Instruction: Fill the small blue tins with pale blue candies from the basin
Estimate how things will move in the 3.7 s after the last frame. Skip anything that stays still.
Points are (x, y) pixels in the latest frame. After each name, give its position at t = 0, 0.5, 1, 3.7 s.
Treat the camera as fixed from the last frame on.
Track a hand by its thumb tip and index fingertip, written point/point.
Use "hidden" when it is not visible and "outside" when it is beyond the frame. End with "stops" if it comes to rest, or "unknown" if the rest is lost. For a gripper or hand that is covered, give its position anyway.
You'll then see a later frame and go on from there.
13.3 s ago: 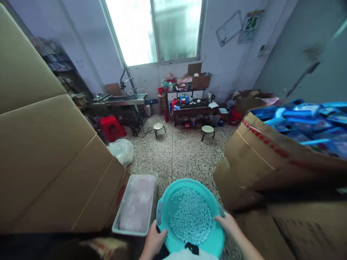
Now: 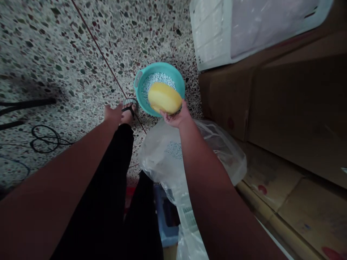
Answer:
yellow scoop bowl: (164, 98) (167, 102) (192, 161) hidden
large clear plastic candy bag: (187, 153) (187, 153) hidden (168, 130)
left hand: (130, 95)/(126, 93) (113, 116)/(123, 116) unknown
right hand: (183, 99)/(168, 106) (182, 112)/(165, 111) (191, 172)/(203, 160) unknown

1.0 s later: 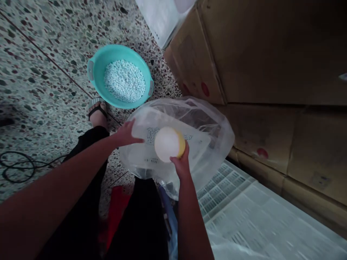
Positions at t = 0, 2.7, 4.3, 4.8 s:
yellow scoop bowl: (170, 144) hidden hidden (162, 138)
large clear plastic candy bag: hidden (135, 117) (179, 138) (176, 138)

